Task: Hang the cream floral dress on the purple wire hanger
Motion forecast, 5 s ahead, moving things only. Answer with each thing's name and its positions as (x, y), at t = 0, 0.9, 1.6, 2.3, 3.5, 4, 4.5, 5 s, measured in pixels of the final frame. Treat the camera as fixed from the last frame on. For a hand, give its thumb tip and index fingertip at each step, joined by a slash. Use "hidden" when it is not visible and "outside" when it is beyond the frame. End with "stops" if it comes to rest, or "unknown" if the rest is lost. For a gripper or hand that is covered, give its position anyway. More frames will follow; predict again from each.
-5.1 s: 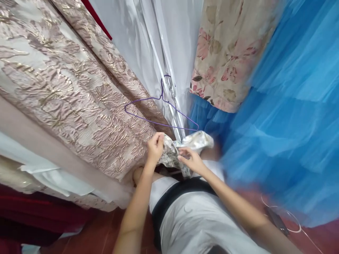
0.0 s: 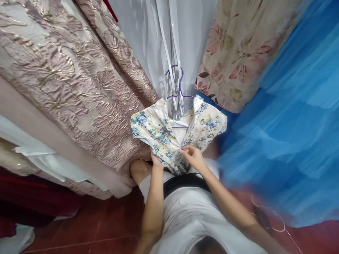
cream dress with blue flowers: (177, 138) (180, 135) (181, 134) (181, 139) (200, 141) (205, 162) (175, 170) (170, 182)
right hand: (181, 151)/(182, 150) (184, 155)/(186, 158) (184, 115)/(187, 120) (185, 111)/(188, 116) (195, 167)/(198, 169) (201, 198)/(191, 190) unknown

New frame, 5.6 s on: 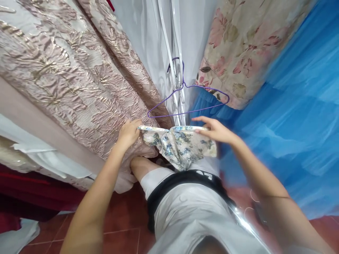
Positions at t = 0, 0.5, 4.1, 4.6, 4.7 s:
cream dress with blue flowers: (180, 145) (176, 142) (181, 140) (182, 133) (182, 133)
left hand: (136, 129)/(144, 127) (154, 107)/(162, 103) (156, 140)/(158, 148) (185, 141)/(185, 142) (184, 141)/(185, 142)
right hand: (196, 132)/(192, 123) (188, 119)/(186, 119) (208, 142)/(208, 140) (204, 142)/(205, 140) (202, 142)/(204, 140)

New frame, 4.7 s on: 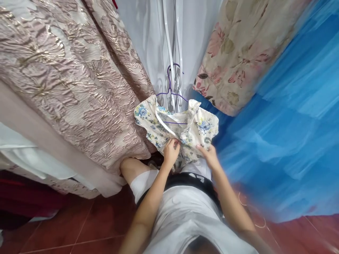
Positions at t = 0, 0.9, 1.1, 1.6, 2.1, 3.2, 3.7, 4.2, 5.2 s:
cream dress with blue flowers: (177, 135) (170, 133) (170, 133) (169, 134) (173, 135) (183, 133) (177, 156) (195, 145) (172, 135)
left hand: (179, 144)/(179, 145) (179, 155)/(178, 155) (179, 154)/(178, 157) (183, 160)/(182, 162) (166, 129)/(166, 127) (134, 118)/(134, 125) (177, 132)/(178, 134) (172, 145)/(169, 148) (129, 104)/(131, 101)
right hand: (197, 145)/(198, 143) (179, 153)/(182, 158) (179, 152)/(181, 157) (173, 108)/(174, 118) (175, 107)/(175, 116) (177, 145)/(180, 149) (170, 158)/(171, 152) (213, 122)/(214, 125) (187, 105)/(189, 104)

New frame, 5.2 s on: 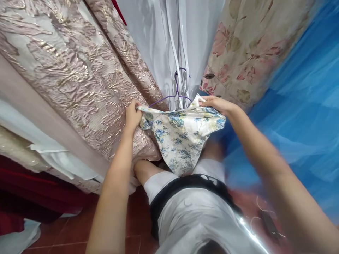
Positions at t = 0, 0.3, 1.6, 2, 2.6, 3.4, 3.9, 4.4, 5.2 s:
cream dress with blue flowers: (181, 136) (186, 139) (172, 142) (179, 128) (179, 137) (185, 133) (185, 130) (182, 136) (188, 137)
purple wire hanger: (177, 101) (177, 101) hidden hidden (189, 102) stops
left hand: (140, 109)/(142, 106) (156, 102)/(153, 98) unknown
right hand: (195, 106)/(197, 105) (198, 106)/(199, 106) (199, 165)/(183, 141) (204, 157)/(189, 144) (191, 146)/(190, 149) (189, 147)/(191, 153) (190, 150)/(192, 154) (181, 116)/(183, 123) (190, 108)/(190, 113)

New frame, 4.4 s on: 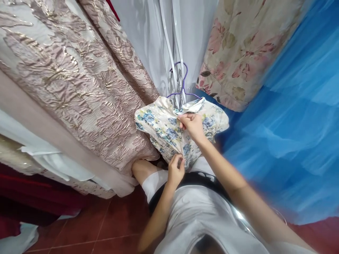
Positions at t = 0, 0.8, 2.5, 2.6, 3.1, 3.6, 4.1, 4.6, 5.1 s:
cream dress with blue flowers: (179, 134) (184, 135) (203, 134) (204, 133) (202, 168) (202, 148) (177, 142) (178, 144) (190, 133)
left hand: (183, 160)/(184, 160) (179, 122)/(181, 113) (196, 137)/(199, 136) (196, 136)/(198, 135) (214, 158)/(216, 156) (177, 139)/(174, 141) (142, 120)/(145, 122) (159, 105)/(163, 106) (162, 105)/(162, 108)
right hand: (178, 115)/(179, 122) (186, 106)/(186, 111) (193, 143)/(193, 150) (201, 137)/(192, 145) (201, 160)/(204, 162) (213, 124)/(213, 125) (199, 118)/(200, 120) (198, 124)/(199, 126) (227, 102)/(225, 106)

